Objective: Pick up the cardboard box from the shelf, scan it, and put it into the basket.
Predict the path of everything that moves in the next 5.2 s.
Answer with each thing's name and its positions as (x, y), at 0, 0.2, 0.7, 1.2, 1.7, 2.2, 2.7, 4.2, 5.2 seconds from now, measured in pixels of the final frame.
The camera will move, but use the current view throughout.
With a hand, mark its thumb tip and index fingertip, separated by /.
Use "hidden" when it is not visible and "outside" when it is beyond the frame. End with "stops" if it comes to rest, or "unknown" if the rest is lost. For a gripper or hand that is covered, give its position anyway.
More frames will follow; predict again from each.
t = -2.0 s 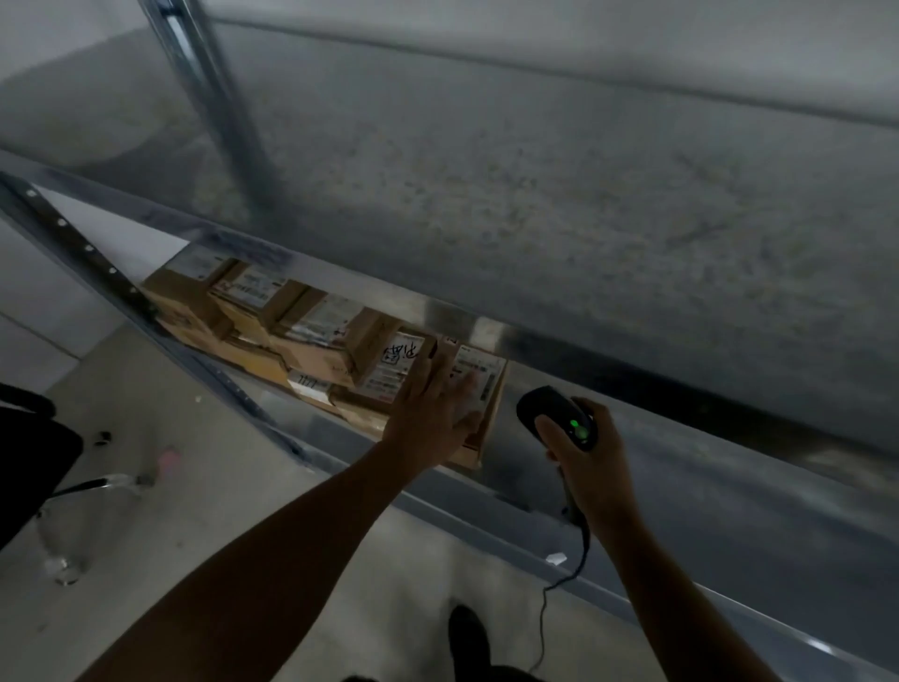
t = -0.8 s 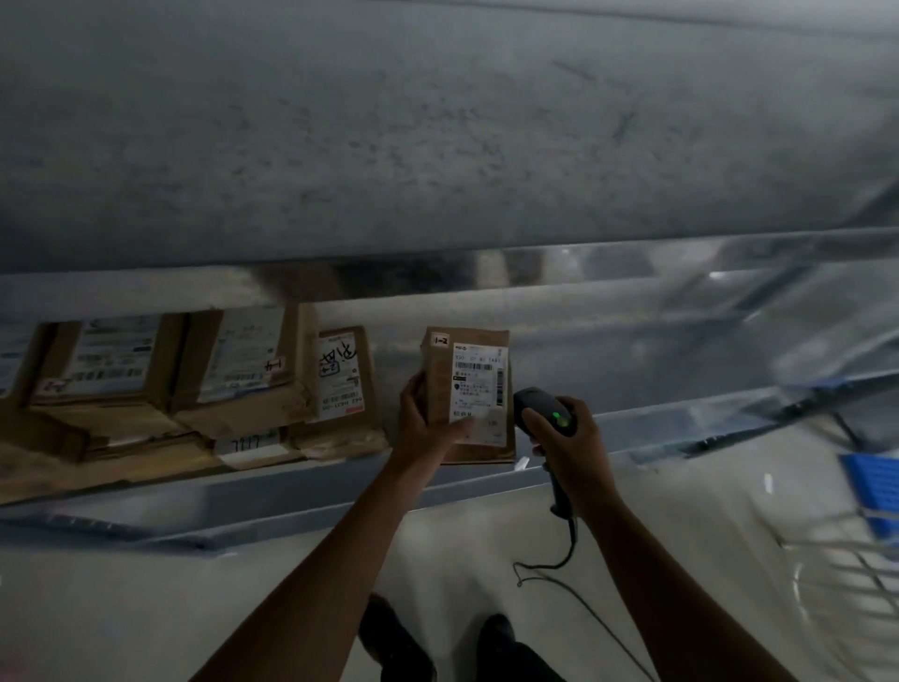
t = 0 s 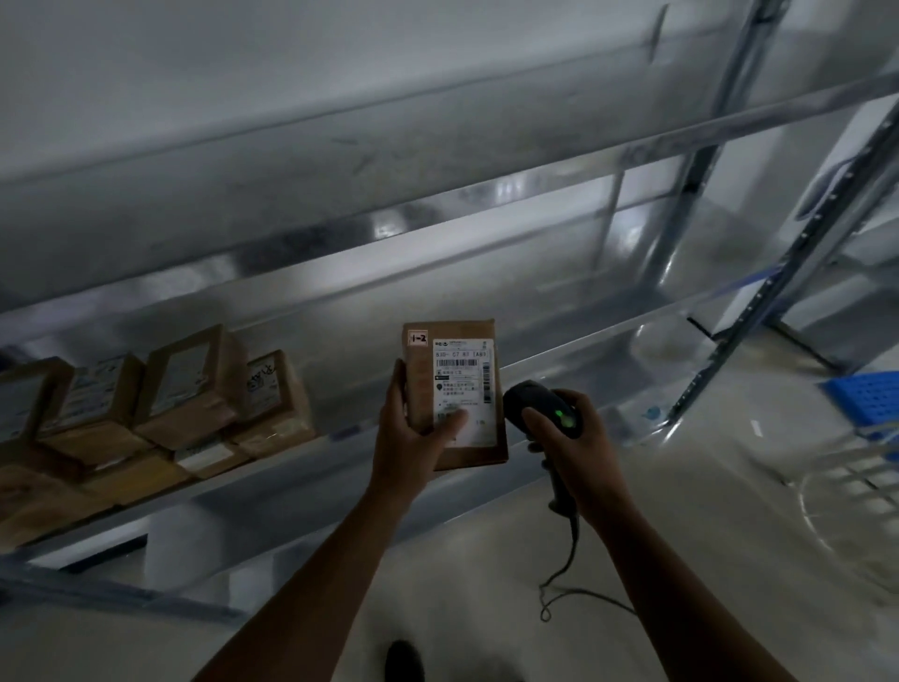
black corded barcode scanner: (541, 411) (588, 413) (566, 410) (523, 417) (503, 416) (576, 466) (730, 469) outside outside
flat cardboard box with printed label: (454, 394) (467, 376) (446, 361) (427, 367) (417, 364) (500, 414) (630, 406) outside outside
left hand: (464, 412)/(422, 361) (479, 400)/(439, 346) (455, 382)/(419, 331) (427, 392)/(391, 337) (416, 387)/(383, 332) (475, 440)/(456, 356) (628, 426)/(593, 340) outside outside
right hand: (528, 416)/(544, 399) (575, 415)/(590, 398) (550, 418)/(567, 390) (505, 428)/(528, 396) (485, 427)/(509, 395) (555, 468)/(587, 449) (704, 462)/(740, 455) outside outside

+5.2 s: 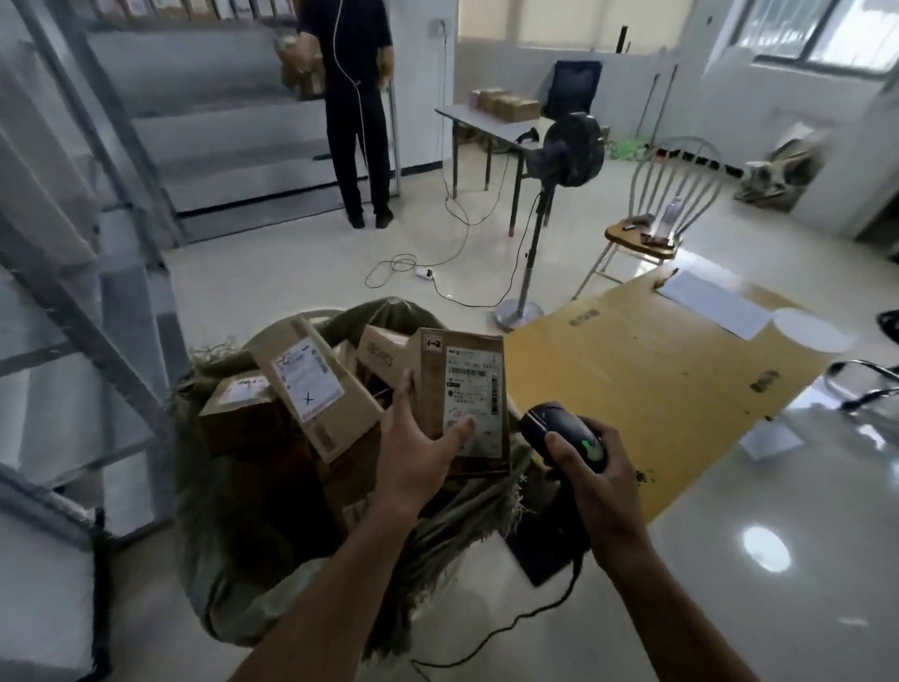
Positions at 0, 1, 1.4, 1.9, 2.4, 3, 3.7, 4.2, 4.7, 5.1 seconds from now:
black corded barcode scanner: (562, 437) (527, 438) (439, 559) outside hidden hidden hidden hidden hidden hidden
flat cardboard box with printed label: (461, 401) (472, 419) stops
left hand: (474, 417)/(409, 364) (473, 463)/(440, 419) (395, 643)/(323, 597) unknown
right hand: (551, 440)/(566, 424) (519, 446)/(524, 422) (435, 592)/(423, 528) outside unknown

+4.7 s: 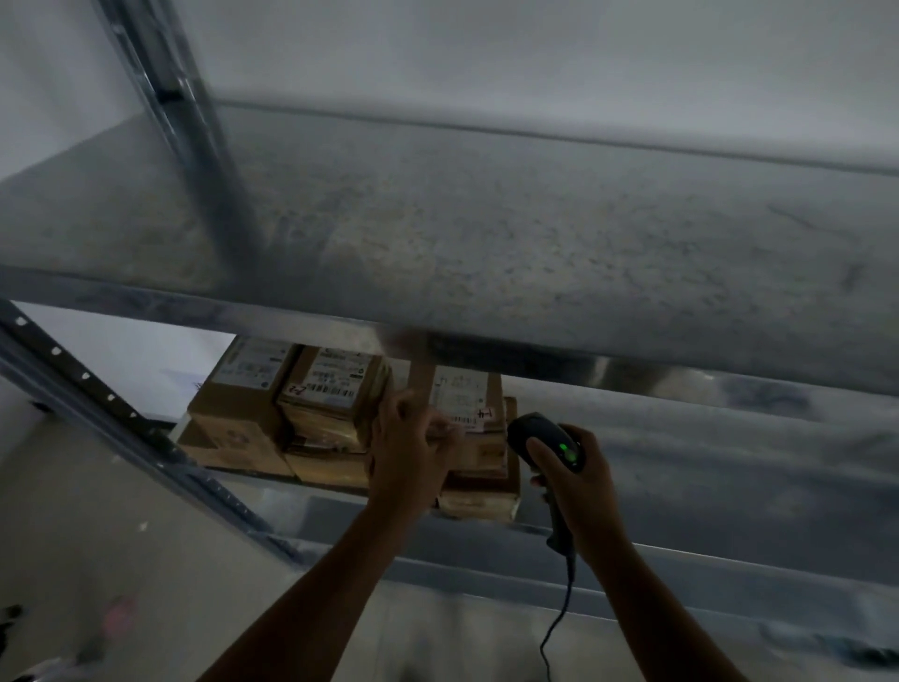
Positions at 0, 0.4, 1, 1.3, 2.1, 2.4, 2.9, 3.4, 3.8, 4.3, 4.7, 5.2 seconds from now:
black corded barcode scanner: (545, 443) (548, 437) (589, 465) (700, 554) outside outside outside outside outside hidden hidden hidden
wide cardboard box with white label: (458, 412) (463, 410) (489, 414) (557, 455) (677, 527) (701, 561) (683, 565) outside outside hidden hidden hidden
left hand: (465, 430)/(443, 420) (467, 434)/(407, 383) (498, 479)/(453, 409) (601, 555)/(507, 438) (721, 670)/(644, 543) outside/(667, 577) outside/(628, 570) outside outside unknown
right hand: (532, 452)/(548, 435) (533, 441)/(549, 428) (575, 472)/(589, 449) (692, 569)/(698, 530) outside outside outside outside outside unknown

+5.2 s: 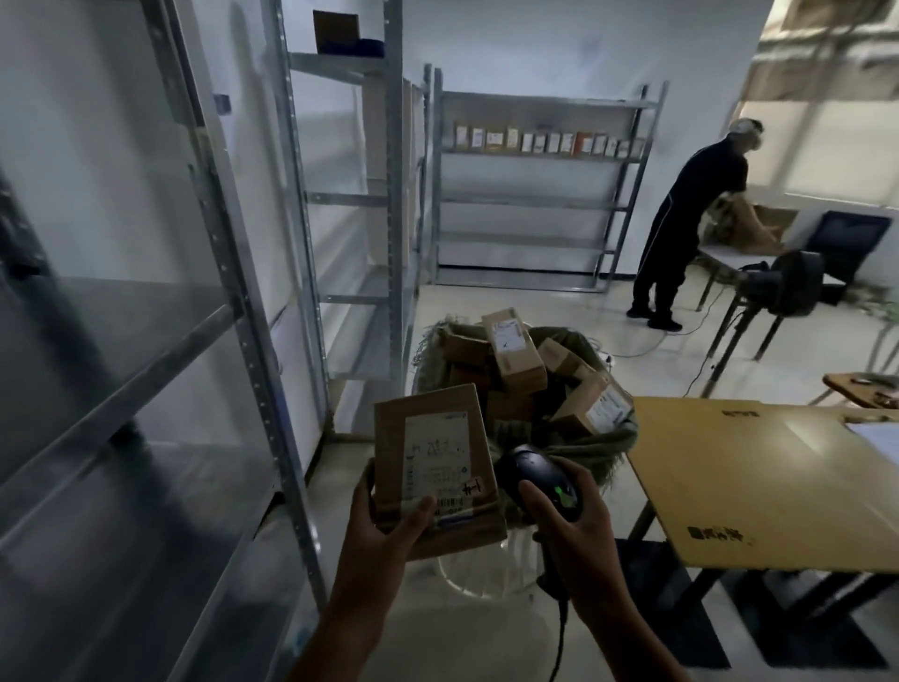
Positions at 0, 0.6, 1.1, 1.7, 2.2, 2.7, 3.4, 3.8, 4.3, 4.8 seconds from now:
black corded barcode scanner: (538, 481) (534, 411) (525, 385) (508, 380) (506, 378) (474, 420) (286, 625) outside hidden hidden
wide cardboard box with white label: (437, 468) (461, 401) (462, 381) (466, 392) (466, 397) (466, 397) hidden hidden hidden hidden
left hand: (435, 501)/(391, 456) (462, 408)/(442, 392) (466, 374)/(446, 364) (463, 372)/(451, 369) (471, 378)/(460, 363) (438, 438)/(405, 427) outside unknown
right hand: (523, 496)/(540, 463) (521, 414)/(541, 402) (514, 387)/(529, 378) (497, 378)/(515, 376) (495, 378)/(511, 372) (466, 428)/(472, 409) (275, 659)/(273, 599) outside unknown

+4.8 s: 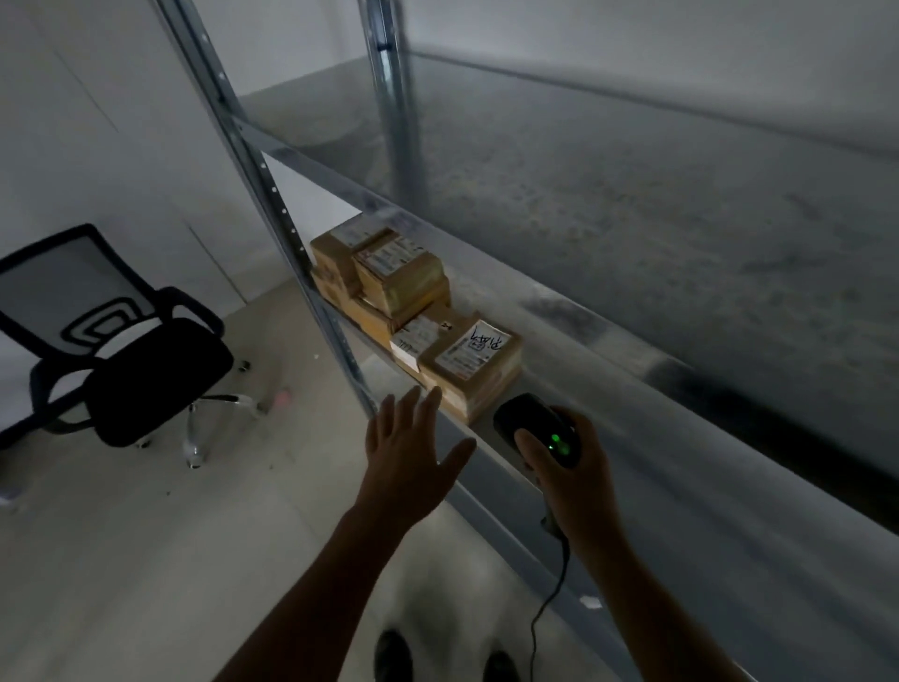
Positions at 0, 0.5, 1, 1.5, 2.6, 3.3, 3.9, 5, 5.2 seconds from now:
black corded barcode scanner: (537, 429) (526, 393) (523, 409) (537, 445) (374, 558) (287, 569) (248, 581) (289, 636) (309, 656)
cardboard box with black handwriting on label: (472, 364) (479, 358) (498, 381) (504, 394) (410, 454) (387, 413) (396, 405) (417, 455) (439, 478)
left hand: (474, 438)/(434, 381) (478, 364)/(465, 325) (491, 391)/(498, 360) (483, 413)/(490, 373) (324, 514)/(363, 436) (305, 478)/(341, 380) (314, 471)/(354, 365) (334, 523)/(372, 415) (354, 546)/(401, 434)
right hand: (520, 441)/(541, 417) (509, 401)/(532, 384) (506, 408)/(536, 402) (522, 438)/(548, 439) (353, 548)/(394, 553) (265, 566)/(307, 559) (212, 581)/(282, 563) (266, 629)/(313, 622) (287, 649)/(333, 644)

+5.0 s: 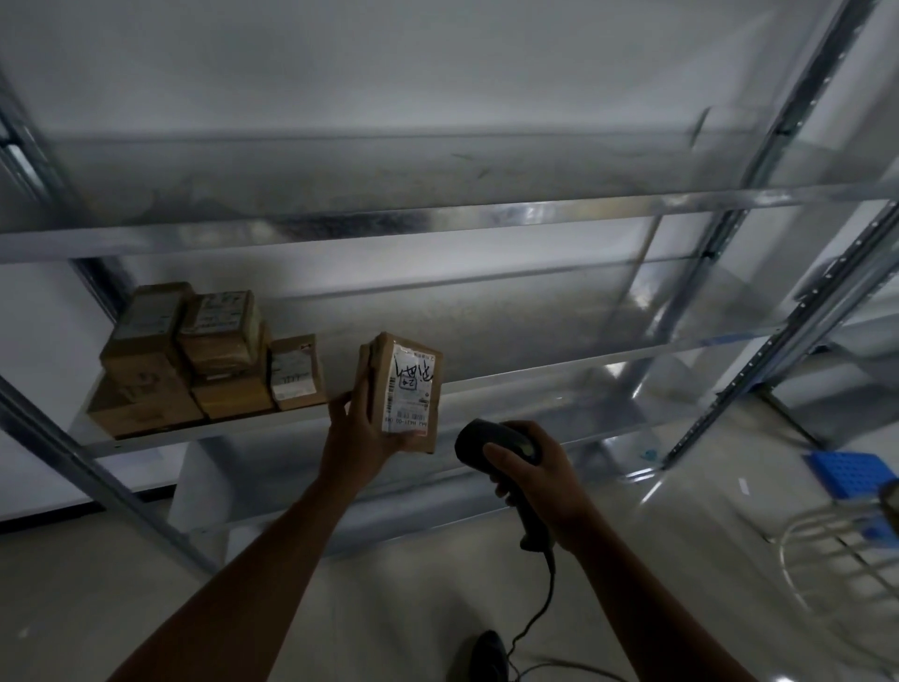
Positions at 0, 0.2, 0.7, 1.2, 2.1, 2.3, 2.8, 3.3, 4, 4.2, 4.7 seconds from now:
black corded barcode scanner: (496, 447) (510, 443) (616, 411) (788, 412) outside outside outside outside outside outside outside
cardboard box with black handwriting on label: (405, 392) (427, 394) (546, 368) (724, 357) outside outside outside outside outside outside outside
left hand: (425, 440)/(373, 376) (447, 436)/(392, 379) (559, 411)/(533, 355) (740, 391)/(700, 340) outside outside outside outside outside outside outside
right hand: (487, 454)/(494, 436) (503, 449)/(509, 433) (608, 412)/(614, 405) (775, 406)/(792, 408) outside outside outside outside outside outside outside

